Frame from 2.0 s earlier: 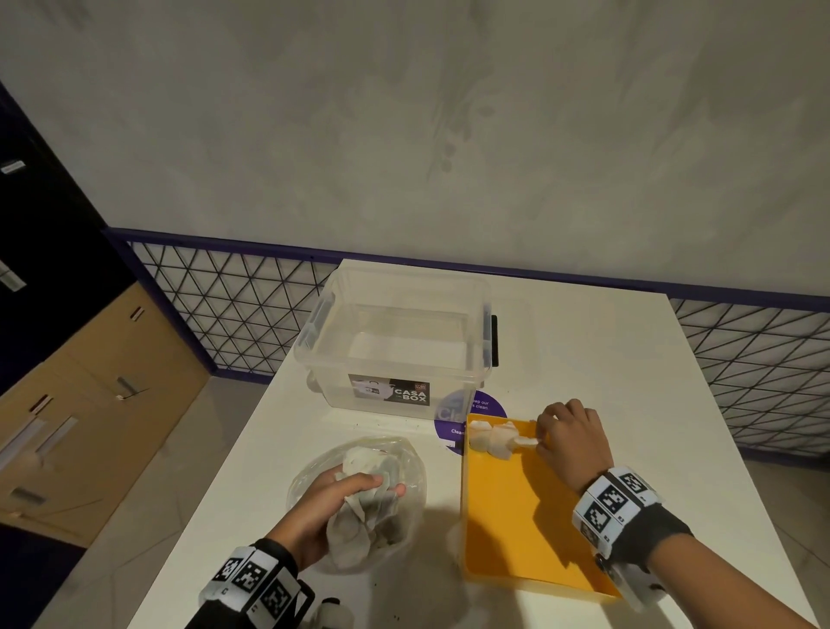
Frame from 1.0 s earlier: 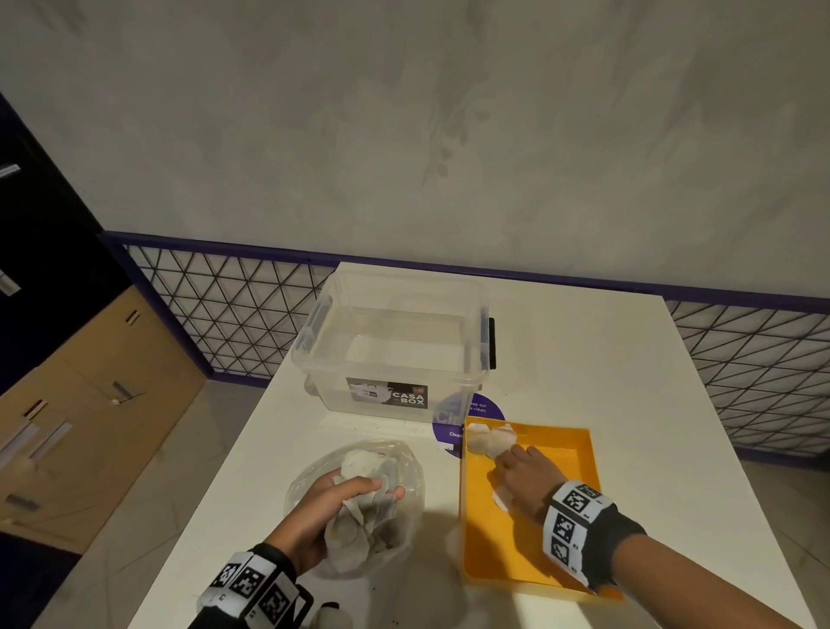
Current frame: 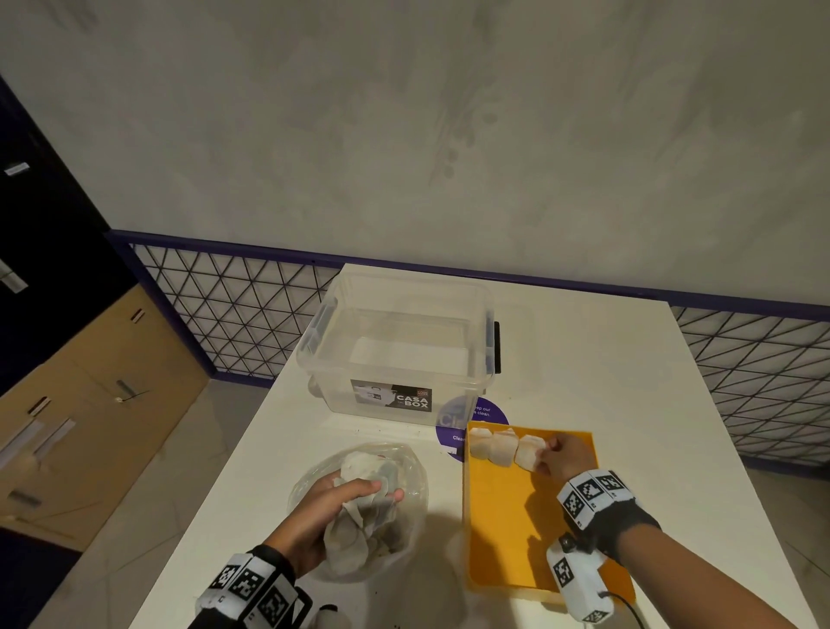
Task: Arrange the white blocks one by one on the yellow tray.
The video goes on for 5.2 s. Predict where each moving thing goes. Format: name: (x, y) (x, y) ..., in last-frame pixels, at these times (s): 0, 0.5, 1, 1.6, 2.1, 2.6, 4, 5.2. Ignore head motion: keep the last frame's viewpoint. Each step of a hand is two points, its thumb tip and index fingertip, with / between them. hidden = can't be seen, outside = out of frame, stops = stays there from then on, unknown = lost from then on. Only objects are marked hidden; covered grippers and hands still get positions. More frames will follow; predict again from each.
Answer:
white block: hidden hidden hidden (381, 464) (406, 449) (549, 457) (551, 466) (554, 454)
right hand: (544, 453)/(543, 457) (534, 472)/(560, 456) (390, 457)/(381, 446) (387, 444)/(391, 443) (421, 439)/(410, 434) (556, 458)/(559, 448) (561, 446)/(556, 434) (414, 443)/(400, 427)

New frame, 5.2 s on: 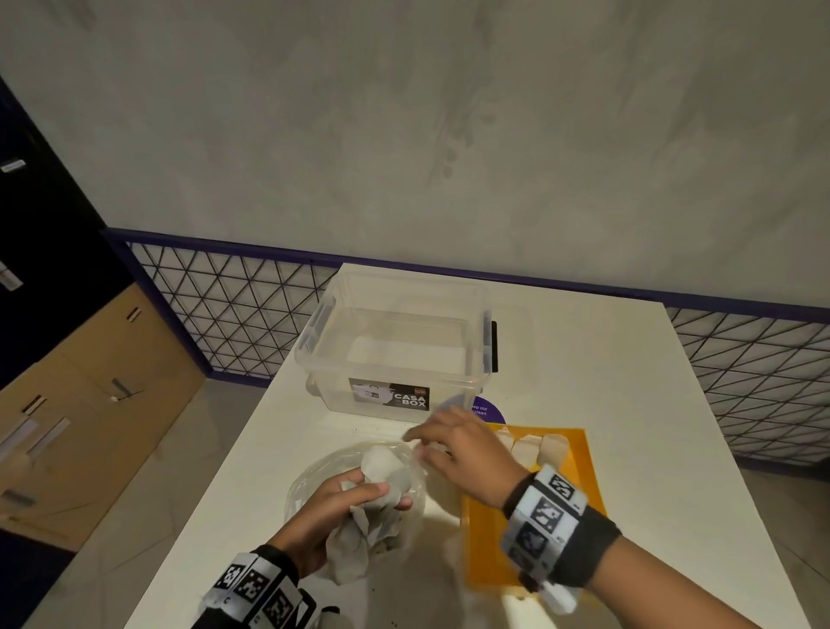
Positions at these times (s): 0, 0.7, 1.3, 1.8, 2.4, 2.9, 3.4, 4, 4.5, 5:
handful of white blocks: (364, 516) (343, 531) (346, 530) (342, 531) (349, 532) (343, 534) (342, 539) (332, 533) (336, 533) (337, 541)
white block: hidden (410, 466) (567, 463) (563, 459) stops
white block: hidden hidden hidden hidden hidden (361, 480) (370, 480) (474, 429) (477, 466) (474, 453)
left hand: (394, 490)/(402, 485) (369, 494)/(382, 477) (369, 494)/(383, 481) (377, 502)/(385, 480) (381, 495)/(392, 479) (373, 499)/(384, 479) (368, 476)/(380, 472) (351, 479)/(365, 472) (356, 486)/(368, 475) (364, 490)/(371, 479)
right hand: (412, 440)/(398, 425) (415, 451)/(405, 447) (572, 441)/(568, 437) (567, 434)/(565, 418) (524, 452)/(523, 427) (372, 468)/(371, 464) (372, 451)/(358, 453) (471, 410)/(467, 406) (476, 447)/(468, 442) (470, 435)/(469, 410)

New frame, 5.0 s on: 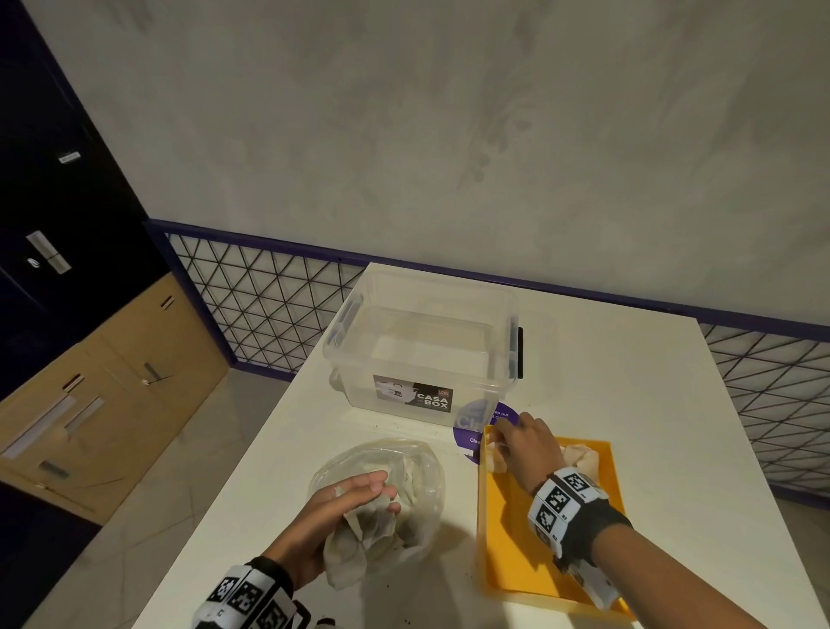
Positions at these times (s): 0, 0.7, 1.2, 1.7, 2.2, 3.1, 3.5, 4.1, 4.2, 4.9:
handful of white blocks: (357, 533) (370, 520) (362, 511) (362, 515) (359, 507) (360, 511) (364, 512) stops
white block: hidden hidden (387, 476) (391, 467) (392, 447) (437, 444) (526, 465) stops
left hand: (386, 485)/(391, 476) (384, 487)/(393, 462) (380, 462)/(390, 452) (388, 456)/(397, 464) (379, 454)/(392, 444) (379, 468)/(386, 465) (388, 457)/(384, 472) (388, 478)/(396, 472) (389, 477)/(396, 470) (383, 473)/(387, 467)
right hand: (492, 439)/(491, 415) (396, 510)/(380, 483) (396, 457)/(396, 456) (405, 451)/(403, 448) (398, 435)/(404, 431) (440, 416)/(432, 414) (529, 441)/(524, 437) (522, 443)/(520, 430) (521, 443)/(521, 424) (493, 447)/(492, 455)

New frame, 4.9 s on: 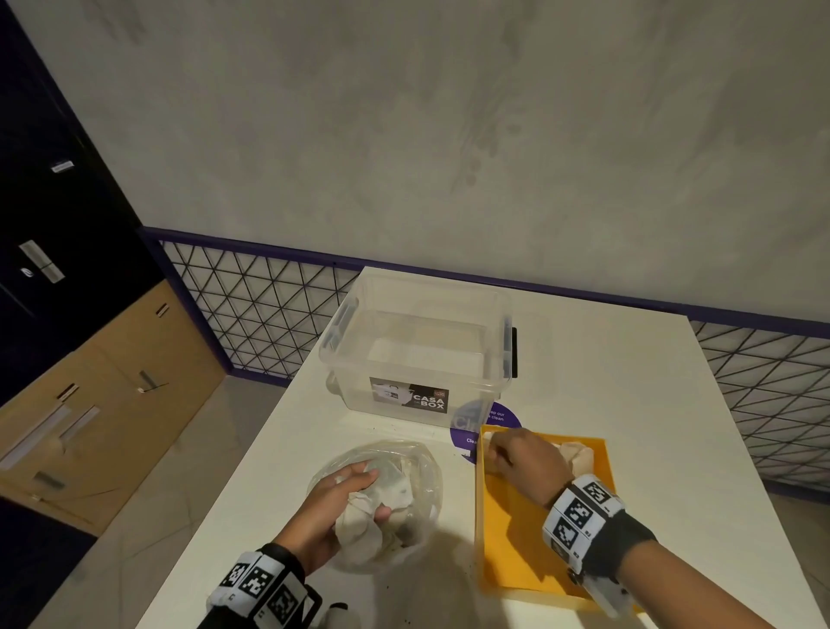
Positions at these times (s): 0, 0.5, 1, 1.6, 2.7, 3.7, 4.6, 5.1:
handful of white blocks: (367, 511) (359, 520) (351, 515) (357, 521) (362, 522) (369, 523) (353, 518) (350, 515)
white block: hidden (390, 470) (416, 455) (544, 465) stops
white block: hidden hidden hidden hidden hidden (399, 473) (385, 466) (430, 451)
left hand: (381, 474)/(385, 468) (374, 468)/(378, 464) (371, 481)/(374, 470) (373, 483)/(380, 471) (379, 488)/(388, 469) (393, 476)/(406, 472) (379, 463)/(394, 465) (367, 463)/(382, 464)
right hand: (489, 446)/(488, 454) (397, 478)/(410, 473) (423, 445)/(418, 444) (555, 455)/(546, 448) (536, 463)/(528, 455) (408, 446)/(408, 445) (390, 454)/(387, 453) (434, 428)/(427, 424)

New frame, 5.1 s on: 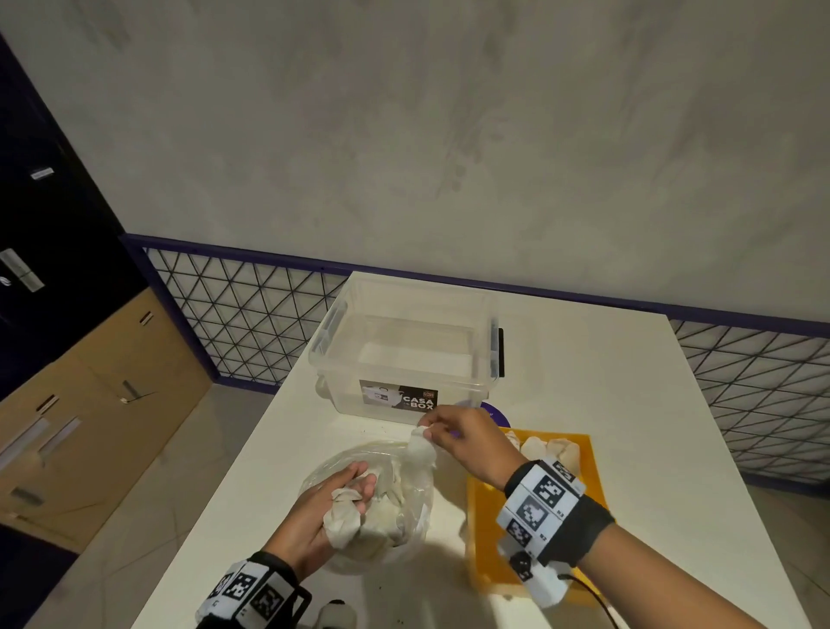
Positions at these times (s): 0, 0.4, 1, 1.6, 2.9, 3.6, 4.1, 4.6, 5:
handful of white blocks: (342, 516) (350, 516) (347, 516) (360, 506) (362, 478) (366, 477) (370, 475) (376, 478) (379, 476)
white block: (420, 447) (552, 454) (552, 467) hidden (555, 464) stops
white block: hidden hidden hidden hidden (384, 448) (520, 447) (574, 477) (575, 472) (573, 468)
left hand: (358, 464)/(373, 464) (364, 465)/(377, 469) (363, 464)/(372, 472) (367, 463)/(376, 469) (371, 469)/(384, 454) (375, 472)/(385, 460) (380, 472)/(387, 464) (381, 469)/(394, 462) (385, 473)/(400, 465)
right hand: (424, 427)/(417, 423) (548, 430)/(541, 431) (551, 441)/(545, 433) (536, 475)/(534, 452) (398, 439)/(399, 436) (525, 426)/(517, 421) (579, 458)/(575, 451) (597, 511)/(591, 478) (494, 449)/(489, 430)

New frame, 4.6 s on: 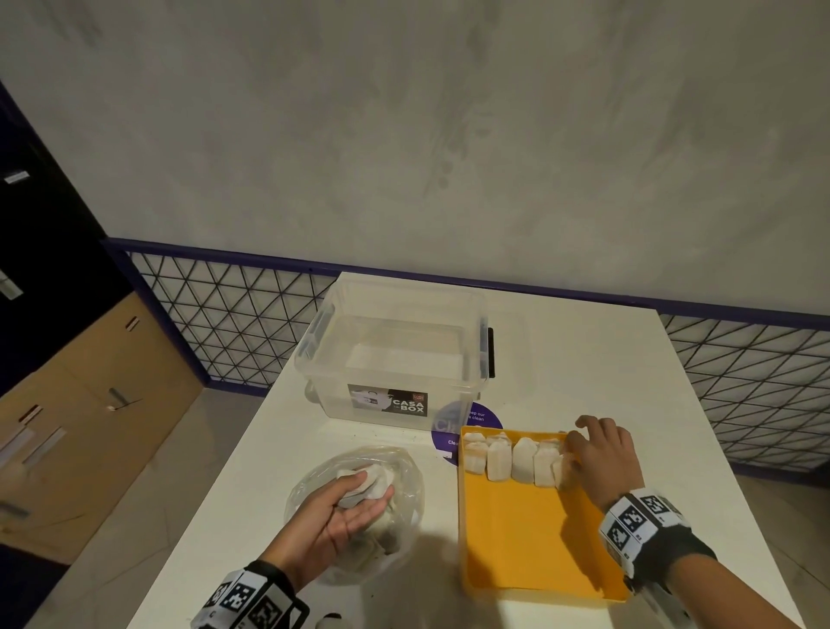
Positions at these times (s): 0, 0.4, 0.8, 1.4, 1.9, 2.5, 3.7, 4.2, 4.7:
white block: hidden hidden (378, 482) (394, 462) (491, 468) (475, 464) stops
white block: hidden hidden hidden hidden hidden (355, 498) (482, 426) (501, 475) (500, 469)
left hand: (368, 477)/(382, 468) (372, 480)/(388, 471) (365, 481)/(384, 472) (365, 489)/(373, 475) (355, 504)/(368, 485) (350, 494)/(340, 491) (448, 477)/(437, 470) (471, 514)/(454, 501) (461, 511)/(452, 501)
right hand: (589, 510)/(582, 477) (484, 452)/(478, 433) (381, 473)/(384, 474) (405, 447)/(399, 440) (496, 450)/(488, 440) (476, 444)/(478, 434) (492, 421)/(493, 418) (513, 468)/(505, 464) (512, 458)/(512, 452)

